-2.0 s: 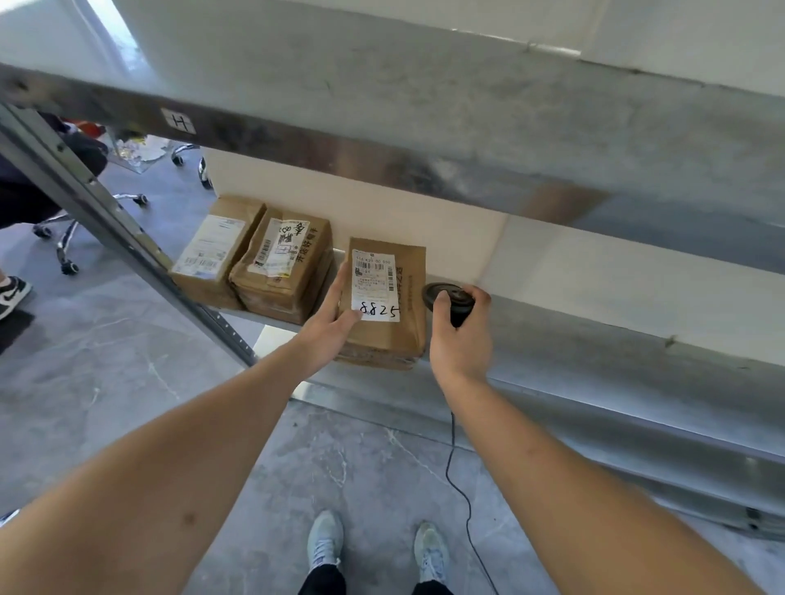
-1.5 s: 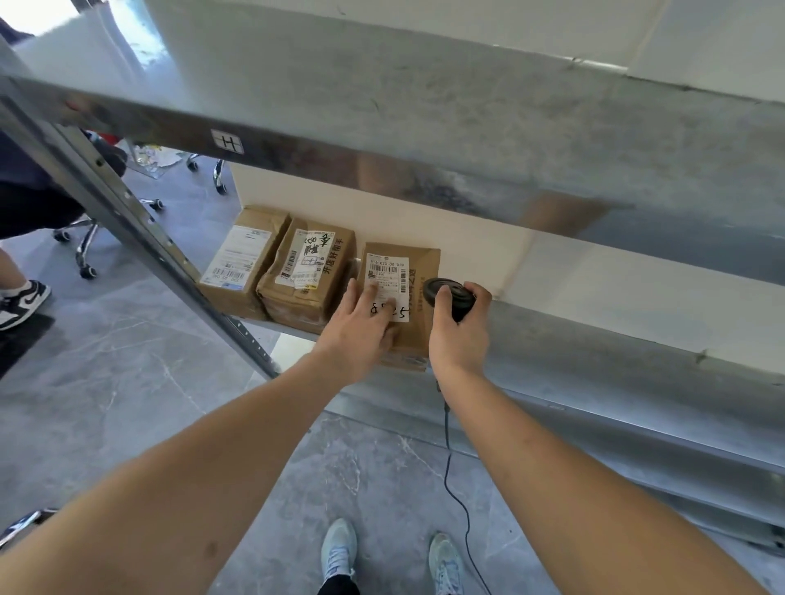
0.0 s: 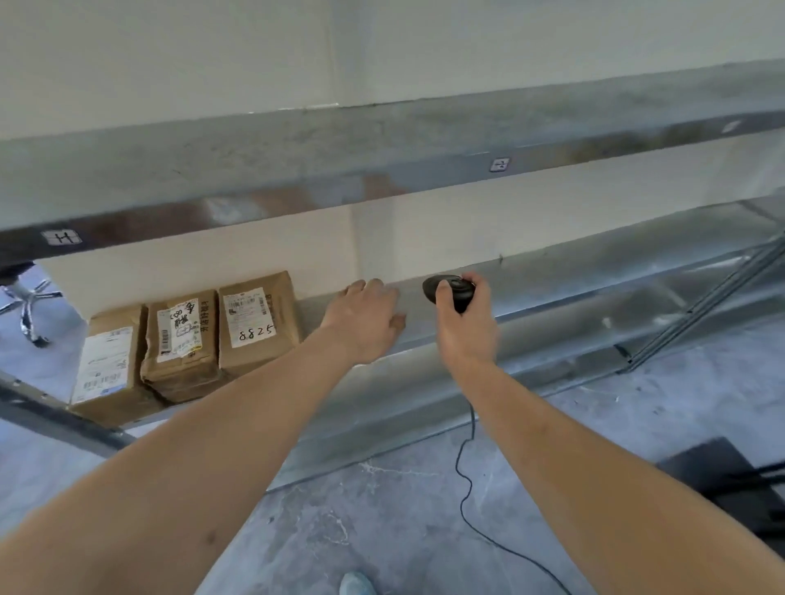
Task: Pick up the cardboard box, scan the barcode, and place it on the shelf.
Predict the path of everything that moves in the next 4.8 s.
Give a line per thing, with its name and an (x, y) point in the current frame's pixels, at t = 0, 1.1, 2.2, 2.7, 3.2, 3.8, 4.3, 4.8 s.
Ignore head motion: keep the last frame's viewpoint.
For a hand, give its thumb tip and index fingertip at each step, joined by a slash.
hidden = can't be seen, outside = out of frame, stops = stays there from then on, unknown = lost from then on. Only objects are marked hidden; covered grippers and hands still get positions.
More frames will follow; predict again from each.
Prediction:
black corded barcode scanner: (450, 291) outside outside outside outside outside outside outside
left hand: (400, 314)/(389, 304) outside outside outside outside outside outside outside
right hand: (448, 283)/(461, 277) outside outside outside outside outside outside outside

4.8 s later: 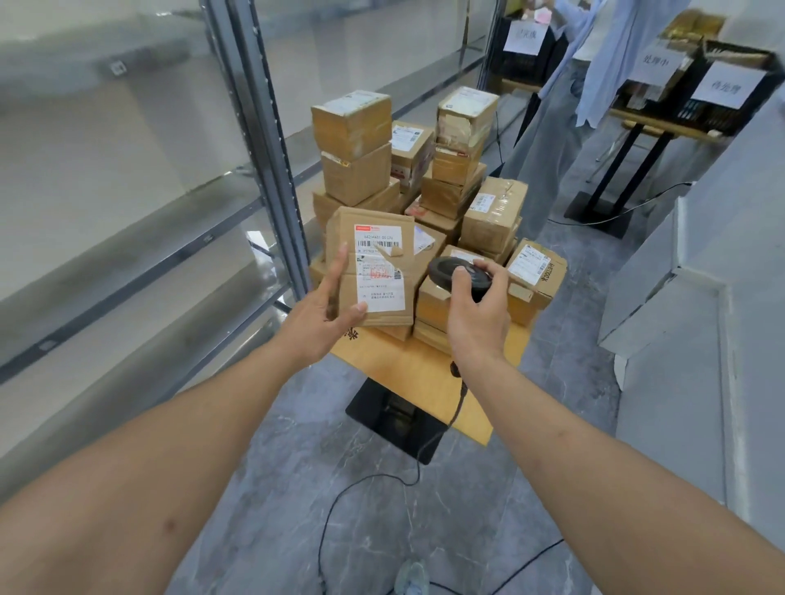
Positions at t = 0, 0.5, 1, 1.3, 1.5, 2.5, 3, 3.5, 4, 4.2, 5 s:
black corded barcode scanner: (460, 276) (269, 294) (108, 323) (33, 330) outside outside outside outside outside outside outside
cardboard box with torn red-logo label: (373, 267) (194, 315) (35, 354) outside outside outside outside outside outside outside outside
left hand: (371, 304)/(347, 242) (210, 351)/(166, 291) (76, 388)/(5, 330) outside outside outside outside outside outside outside outside
right hand: (464, 271)/(474, 263) (267, 284)/(279, 275) (114, 312)/(119, 305) (33, 320)/(41, 308) outside outside outside outside outside outside outside

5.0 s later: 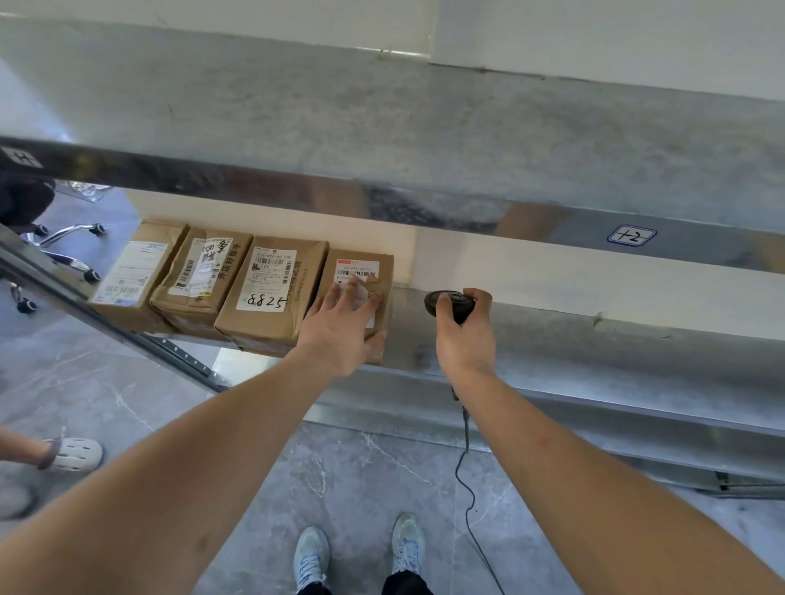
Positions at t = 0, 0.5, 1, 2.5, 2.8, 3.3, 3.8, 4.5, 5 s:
black corded barcode scanner: (450, 304) (491, 305) (656, 374) outside outside hidden hidden hidden hidden
left hand: (385, 329)/(377, 287) (423, 330)/(420, 294) (546, 367)/(556, 325) outside outside outside outside outside outside
right hand: (447, 296)/(464, 293) (490, 295)/(508, 292) (663, 362)/(680, 367) outside outside unknown

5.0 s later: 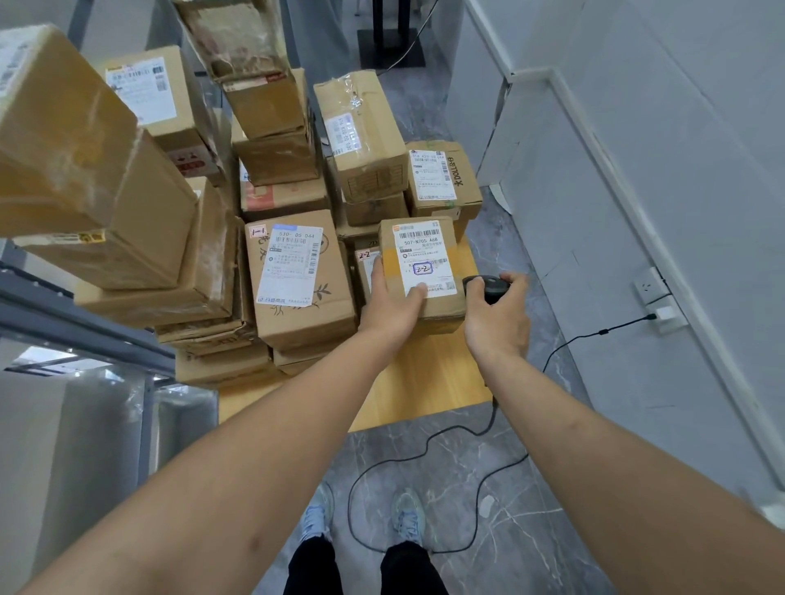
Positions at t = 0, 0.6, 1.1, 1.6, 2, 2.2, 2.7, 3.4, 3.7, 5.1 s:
black corded barcode scanner: (487, 288) (521, 282) (453, 342) outside outside hidden hidden hidden hidden hidden
cardboard box with orange tape, marked 2-2: (422, 270) (438, 263) (334, 371) outside outside outside hidden hidden hidden hidden
left hand: (425, 282)/(383, 252) (419, 287)/(382, 235) (310, 420)/(266, 346) outside outside outside unknown
right hand: (484, 278)/(499, 279) (522, 276)/(536, 273) (457, 343)/(481, 318) outside outside unknown

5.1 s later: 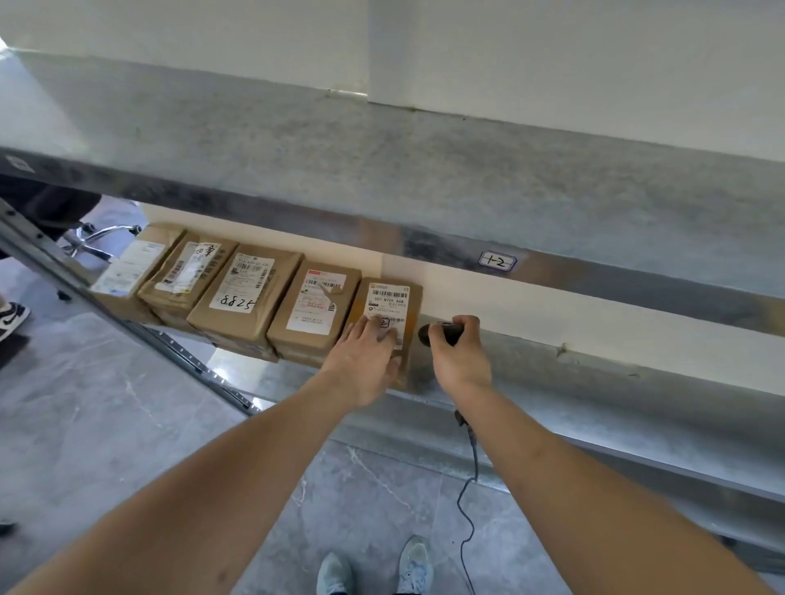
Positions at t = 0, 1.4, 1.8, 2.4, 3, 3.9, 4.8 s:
black corded barcode scanner: (442, 334) outside hidden hidden hidden hidden hidden
left hand: (395, 355)/(392, 327) outside unknown

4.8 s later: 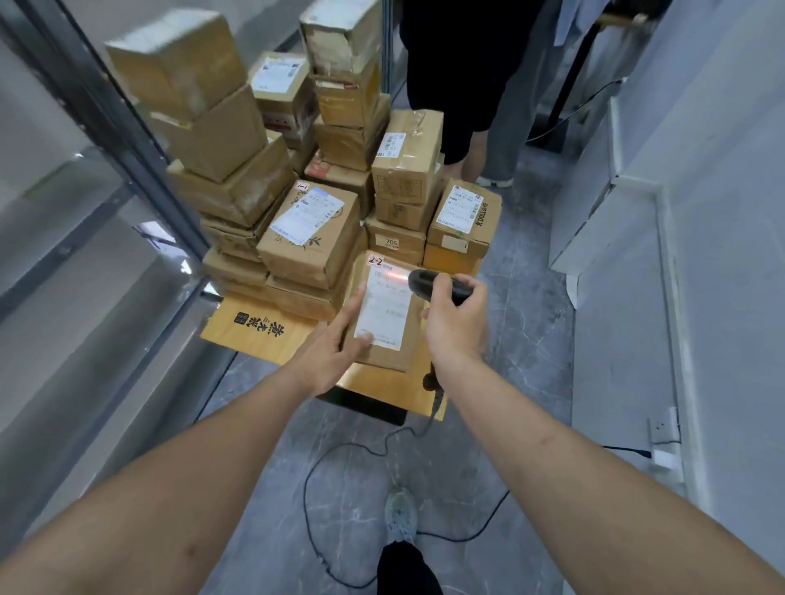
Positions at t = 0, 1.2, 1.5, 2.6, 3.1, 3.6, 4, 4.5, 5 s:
black corded barcode scanner: (440, 287) outside outside outside outside outside outside outside outside
cardboard box with two small red stickers: (385, 309) outside outside outside outside outside outside outside outside
left hand: (375, 331)/(363, 281) outside outside outside outside outside outside outside outside
right hand: (444, 277)/(452, 279) outside outside outside outside outside outside outside outside

